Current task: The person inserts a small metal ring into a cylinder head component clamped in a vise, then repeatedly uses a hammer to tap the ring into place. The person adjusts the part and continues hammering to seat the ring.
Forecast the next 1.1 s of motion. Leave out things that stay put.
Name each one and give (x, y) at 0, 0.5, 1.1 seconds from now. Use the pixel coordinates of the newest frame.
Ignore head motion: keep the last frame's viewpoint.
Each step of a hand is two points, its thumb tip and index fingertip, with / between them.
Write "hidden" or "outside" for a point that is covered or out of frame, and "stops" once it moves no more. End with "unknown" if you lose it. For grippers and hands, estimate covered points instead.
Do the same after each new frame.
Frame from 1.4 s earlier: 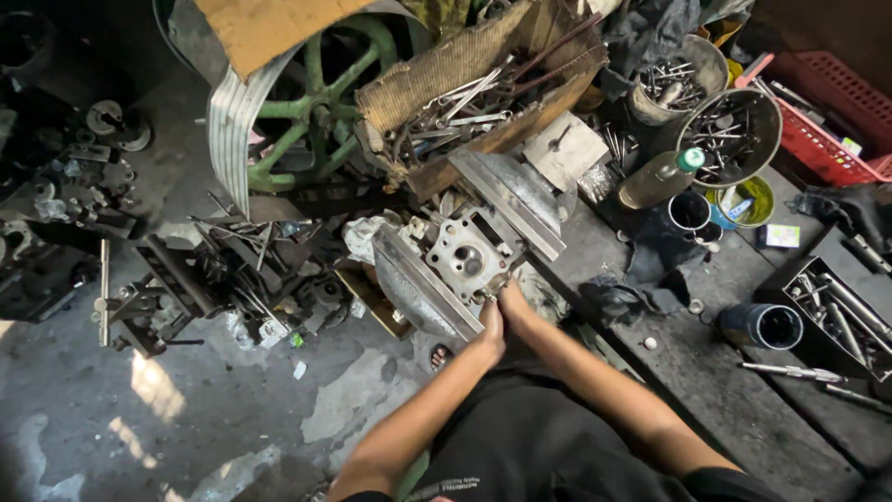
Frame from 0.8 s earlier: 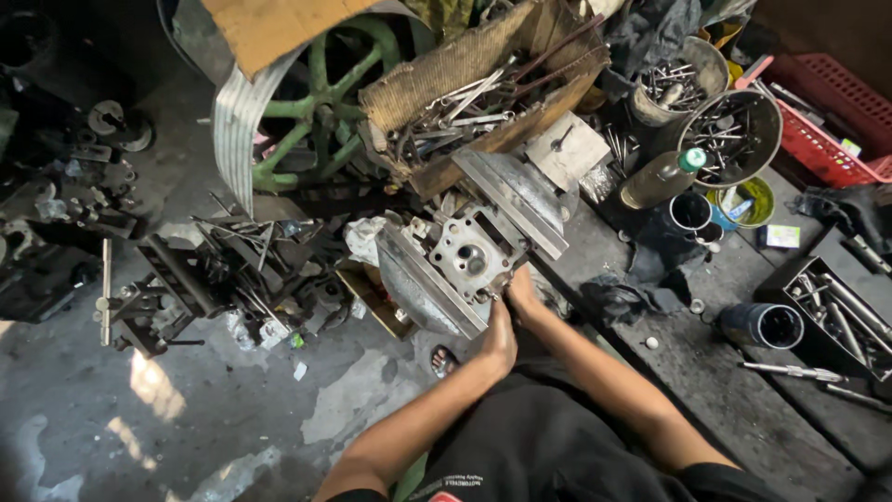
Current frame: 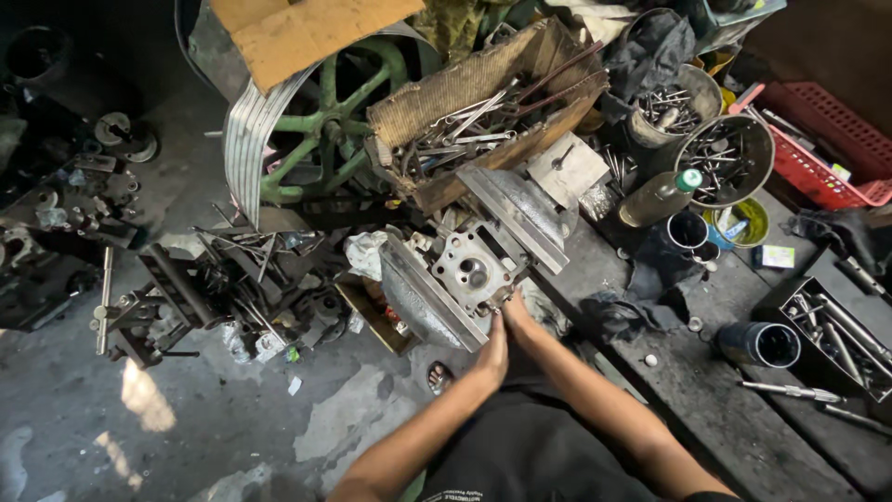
left hand: (488, 295)/(504, 294) (492, 294)/(509, 290) (483, 318)/(491, 317)

